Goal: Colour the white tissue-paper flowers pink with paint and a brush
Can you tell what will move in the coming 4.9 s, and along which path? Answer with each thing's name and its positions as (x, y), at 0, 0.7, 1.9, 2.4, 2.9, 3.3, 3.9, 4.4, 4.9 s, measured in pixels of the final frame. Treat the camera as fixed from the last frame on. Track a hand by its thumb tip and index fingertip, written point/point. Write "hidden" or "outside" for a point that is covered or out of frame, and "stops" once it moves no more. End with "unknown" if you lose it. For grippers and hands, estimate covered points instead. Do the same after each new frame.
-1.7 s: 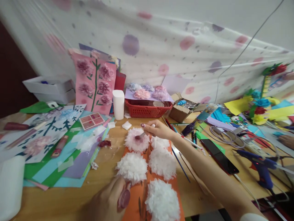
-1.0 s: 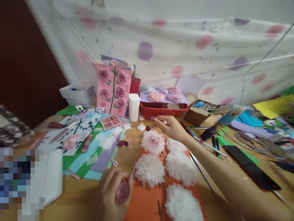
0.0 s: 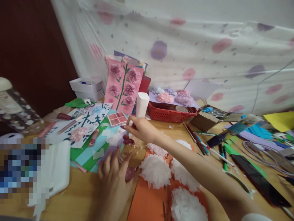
white-handled makeup brush: (129, 129) (196, 155) hidden hidden (223, 176) (220, 176) (218, 177) (220, 177) (221, 177)
small round pot of pink pigment: (130, 174) (121, 144) (120, 161) (118, 136) (125, 133) (131, 139) (130, 140) (127, 136) (128, 136)
left hand: (129, 165)/(130, 154) (120, 145)/(115, 142) (122, 165)/(112, 156) (119, 135)/(116, 130) (125, 133)/(125, 125) (132, 141)/(134, 134) (128, 141)/(130, 135) (127, 139)/(129, 131) (130, 136)/(128, 130)
right hand: (123, 127)/(129, 128) (195, 161)/(187, 162) unknown

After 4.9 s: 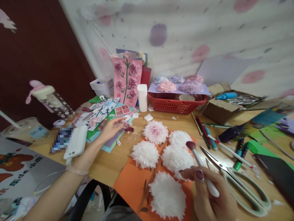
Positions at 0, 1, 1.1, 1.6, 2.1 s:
small round pot of pink pigment: (125, 123) (131, 127) (130, 126) (129, 125) (124, 118)
left hand: (125, 124)/(127, 119) (130, 128)/(134, 124) (130, 127)/(134, 123) (131, 125)/(132, 120) (123, 117)/(124, 113)

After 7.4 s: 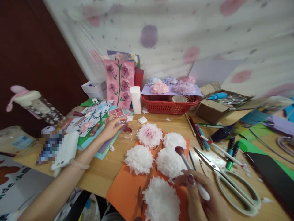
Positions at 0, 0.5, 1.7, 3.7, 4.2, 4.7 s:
white-handled makeup brush: (191, 171) (190, 178) (169, 178) (170, 128) (159, 120) (148, 122)
small round pot of pink pigment: (124, 123) (108, 119) (135, 160) hidden hidden (116, 184)
left hand: (123, 123)/(125, 119) (104, 117)/(110, 118) (127, 158)/(129, 144) unknown
right hand: (188, 179)/(183, 175) (197, 180)/(186, 171) (176, 166)/(173, 180) (160, 122)/(166, 131) (155, 114)/(161, 122) (147, 113)/(153, 120)

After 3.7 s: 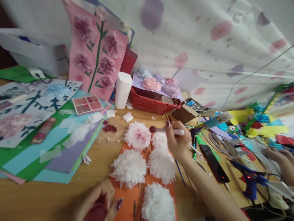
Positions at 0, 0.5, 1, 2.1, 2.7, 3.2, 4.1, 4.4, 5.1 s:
white-handled makeup brush: (166, 130) (154, 120) (140, 121) (144, 131) (156, 188) (212, 170) (199, 183) (198, 183) (202, 186)
small round pot of pink pigment: hidden hidden (107, 216) (109, 211) (113, 203) (118, 148) (132, 119) (135, 124) (145, 114)
right hand: (157, 123)/(160, 132) (151, 113)/(155, 122) (141, 110)/(145, 119) (136, 130)/(145, 138) (159, 163)/(151, 184) (214, 170)/(199, 160) (197, 185)/(193, 175) (197, 188)/(193, 177) (204, 191)/(194, 180)

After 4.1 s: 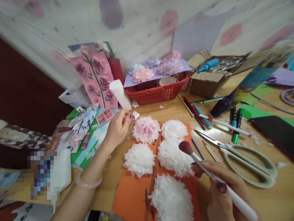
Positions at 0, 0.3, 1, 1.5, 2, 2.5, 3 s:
white-handled makeup brush: (214, 178) (214, 178) (214, 182) (218, 183) (219, 184) (214, 181) (212, 180)
small round pot of pink pigment: (130, 118) (137, 120) (145, 108) (157, 120) (150, 126) (142, 126) (139, 131)
left hand: (132, 119)/(134, 121) (136, 116)/(135, 119) (148, 107)/(144, 114) (158, 116)/(154, 118) (149, 122)/(146, 122) (141, 124)/(143, 124) (140, 133)/(142, 129)
right hand: (212, 180)/(203, 167) (212, 184)/(203, 170) (216, 189)/(201, 173) (219, 192)/(206, 176) (219, 192)/(206, 176) (222, 187)/(202, 174) (219, 187)/(203, 175)

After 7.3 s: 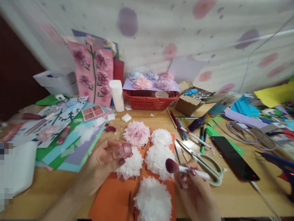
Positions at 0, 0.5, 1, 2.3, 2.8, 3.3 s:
white-handled makeup brush: (187, 171) (169, 161) (106, 114) (107, 94) (140, 128) (150, 136)
small round pot of pink pigment: (125, 150) (86, 158) (95, 154) (86, 107) (116, 109) (117, 113)
left hand: (125, 156)/(119, 147) (91, 165)/(91, 154) (96, 159)/(100, 152) (90, 111)/(93, 105) (121, 112)/(120, 110) (112, 110)/(113, 109)
right hand: (191, 170)/(188, 172) (165, 147)/(170, 158) (103, 111)/(107, 113) (104, 85)/(112, 94) (136, 119)/(145, 127) (146, 128)/(154, 136)

